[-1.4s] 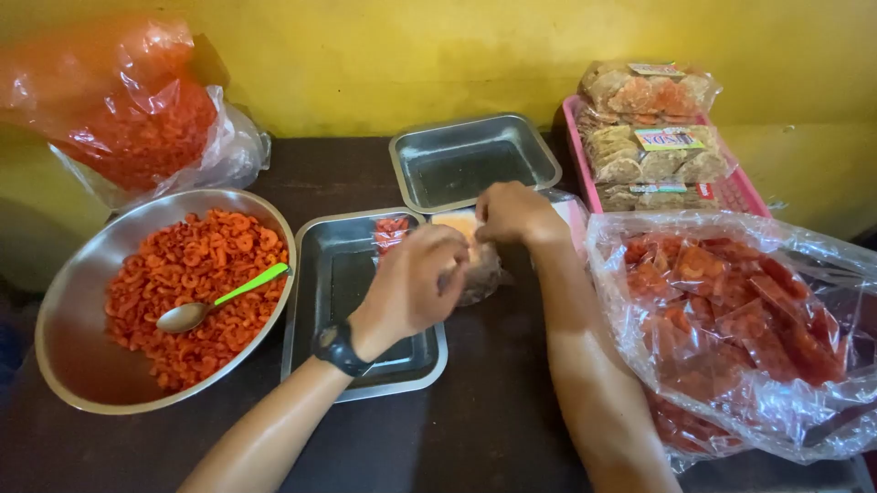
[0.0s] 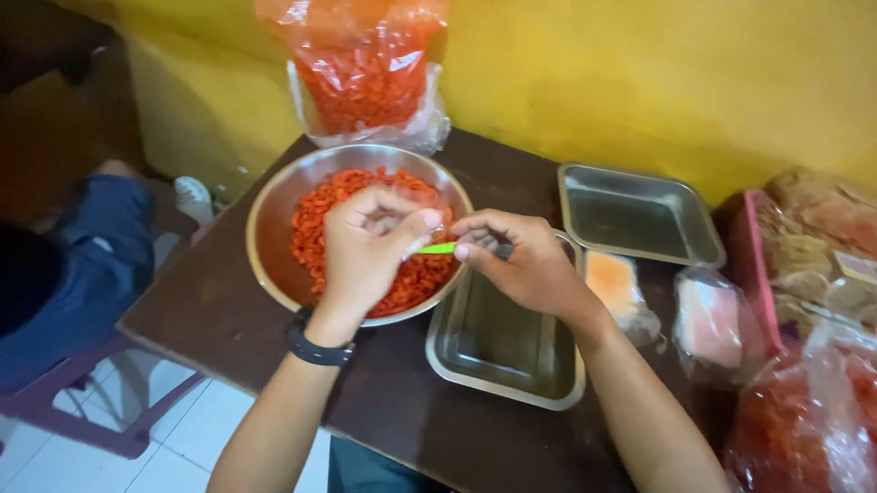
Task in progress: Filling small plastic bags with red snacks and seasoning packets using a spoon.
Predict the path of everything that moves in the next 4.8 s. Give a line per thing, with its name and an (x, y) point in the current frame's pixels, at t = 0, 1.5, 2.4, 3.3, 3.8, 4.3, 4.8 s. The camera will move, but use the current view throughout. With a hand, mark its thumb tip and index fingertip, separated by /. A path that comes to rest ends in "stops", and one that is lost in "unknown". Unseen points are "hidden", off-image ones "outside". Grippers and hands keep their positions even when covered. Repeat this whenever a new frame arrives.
metal spoon with green handle: (422, 249) (404, 247) (416, 230) (413, 227) (418, 225) (416, 239) (419, 233)
small clear plastic bag: (441, 226) (331, 235) (348, 239) (369, 243) (371, 242) (385, 248) (380, 235)
left hand: (439, 213)/(424, 203) (330, 233)/(322, 235) (344, 236)/(333, 243) (380, 268)/(366, 207) (388, 274)/(362, 216) (400, 267)/(386, 204) (394, 248)/(391, 205)
right hand: (456, 250)/(451, 233) (423, 243)/(445, 245) (451, 224)/(478, 232) (444, 229)/(466, 226) (449, 228)/(468, 229) (444, 240)/(459, 243) (447, 235)/(462, 238)

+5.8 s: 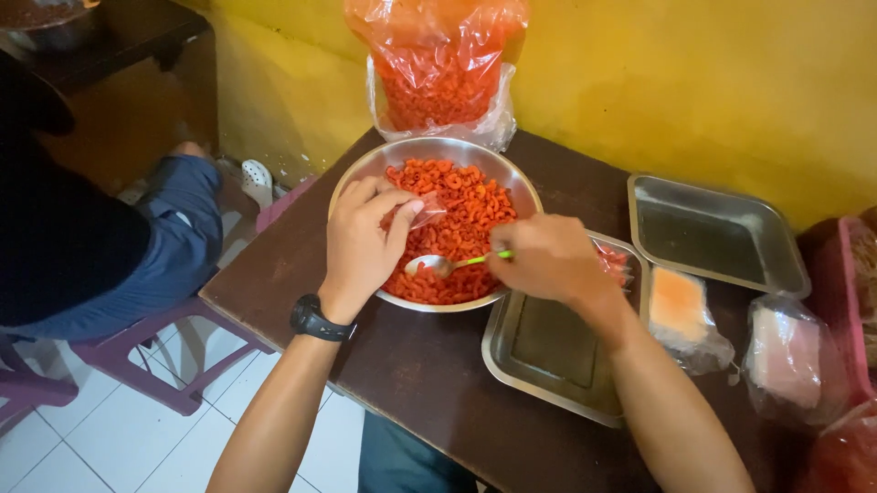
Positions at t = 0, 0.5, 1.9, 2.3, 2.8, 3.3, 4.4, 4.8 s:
metal spoon with green handle: (463, 262) (515, 213) (471, 255) (506, 215) (491, 209) (484, 204) (494, 204) (486, 206)
left hand: (416, 200)/(416, 206) (420, 205)/(422, 210) (415, 208)/(414, 211) (410, 215)/(408, 218) (421, 225)/(418, 227) (422, 225)/(419, 228) (415, 228)/(407, 234) (426, 229)/(417, 235)
right hand: (491, 260)/(505, 262) (554, 216)/(564, 225) (497, 254)/(512, 255) (537, 222)/(549, 227) (524, 221)/(540, 226) (511, 216)/(531, 230) (523, 215)/(537, 222) (512, 218)/(526, 220)

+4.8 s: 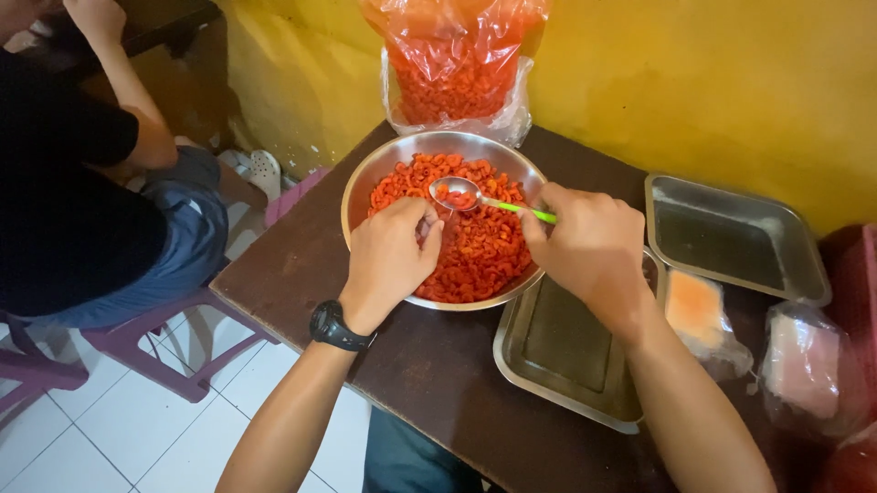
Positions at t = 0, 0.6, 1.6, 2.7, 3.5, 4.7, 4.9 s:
metal spoon with green handle: (499, 204) (488, 241) (507, 197) (465, 249) stops
small clear plastic bag: (441, 225) (442, 222) (447, 219) (603, 219) (691, 242) (659, 229) (653, 224)
left hand: (440, 227)/(430, 232) (431, 217)/(425, 221) (439, 227)/(429, 230) (598, 244)/(597, 226) (685, 270)/(666, 218) (642, 258)/(635, 232) (637, 250)/(628, 227)
right hand: (528, 218)/(542, 219) (520, 243)/(522, 252) (539, 214)/(555, 216) (654, 205)/(642, 202) (700, 254)/(693, 243) (655, 272)/(653, 261) (650, 264)/(652, 262)

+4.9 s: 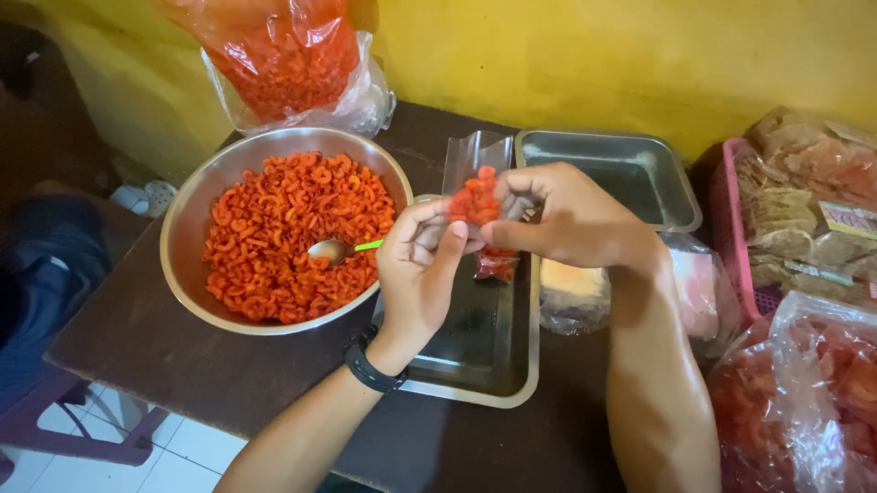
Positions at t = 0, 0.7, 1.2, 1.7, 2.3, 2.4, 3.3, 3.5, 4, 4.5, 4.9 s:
small clear plastic bag: (476, 190) (474, 199) (474, 199) (470, 197) (479, 197) (479, 198) (476, 214) (476, 215) (477, 220) stops
left hand: (462, 222)/(458, 198) (459, 222)/(460, 211) (459, 227)/(462, 215) (456, 218)/(457, 201) (449, 222)/(462, 204) (449, 221)/(462, 204) (465, 224)/(469, 211) (458, 223)/(465, 217) (453, 223)/(469, 221) (458, 225)/(470, 224) (458, 226)/(458, 201)
right hand: (480, 234)/(486, 230) (492, 215)/(483, 221) (492, 216)/(487, 223) (490, 209)/(478, 216) (500, 209)/(480, 215) (501, 210)/(484, 217) (490, 229)/(485, 229) (495, 226)/(480, 225) (489, 232)/(478, 233) stops

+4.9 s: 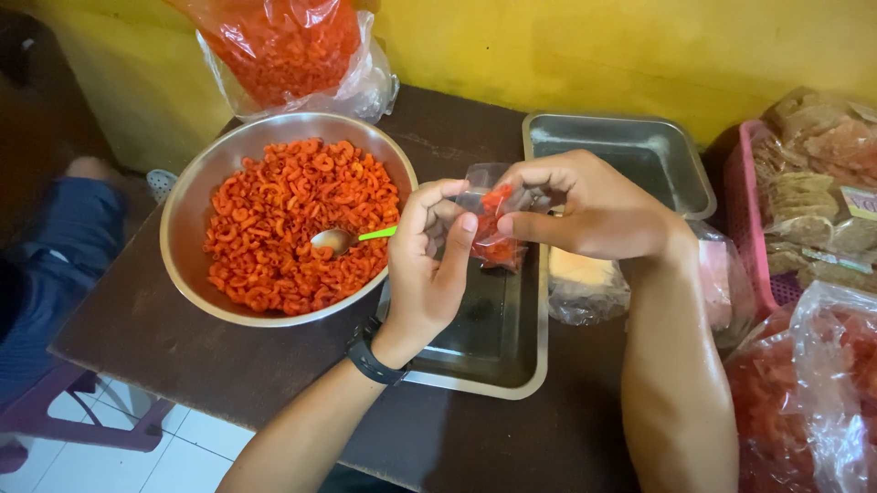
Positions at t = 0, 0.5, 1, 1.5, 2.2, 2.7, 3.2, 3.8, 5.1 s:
metal spoon with green handle: (359, 237) (359, 237) (359, 237) (359, 237) (359, 237) (382, 230) (374, 168) (356, 152) (368, 231)
small clear plastic bag: (489, 208) (489, 212) (485, 211) (479, 214) (364, 237) (246, 235) (270, 224) (286, 213) (533, 201)
left hand: (465, 214)/(465, 188) (472, 220)/(470, 188) (475, 225)/(460, 182) (479, 226)/(464, 182) (367, 257)/(392, 223) (240, 250)/(259, 235) (272, 238)/(284, 243) (270, 210)/(302, 218) (531, 201)/(539, 172)
right hand: (496, 224)/(480, 225) (501, 211)/(494, 219) (496, 201)/(480, 211) (492, 196)/(482, 202) (448, 173)/(436, 148) (388, 232)/(397, 234) (387, 182)/(386, 174) (378, 174)/(382, 162) (560, 199)/(564, 202)

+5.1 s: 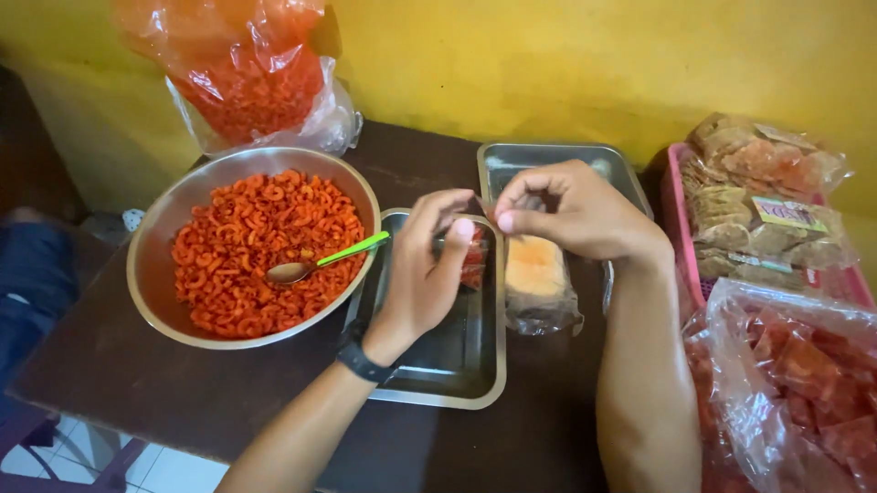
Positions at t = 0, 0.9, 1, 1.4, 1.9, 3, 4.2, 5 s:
small clear plastic bag: (470, 223) (543, 218) (481, 218) (538, 212) (556, 216) (476, 255) (421, 189) (410, 201)
left hand: (464, 223)/(474, 197) (407, 212)/(438, 198) (410, 215)/(440, 201) (467, 249)/(471, 244) (446, 269)/(452, 244) (480, 261)/(483, 255) (404, 207)/(405, 193) (412, 207)/(388, 179)
right hand: (495, 220)/(499, 223) (504, 218)/(502, 214) (513, 200)/(515, 203) (529, 205)/(525, 202) (528, 214)/(529, 222) (481, 246)/(472, 254) (433, 193)/(437, 189) (433, 200)/(435, 175)

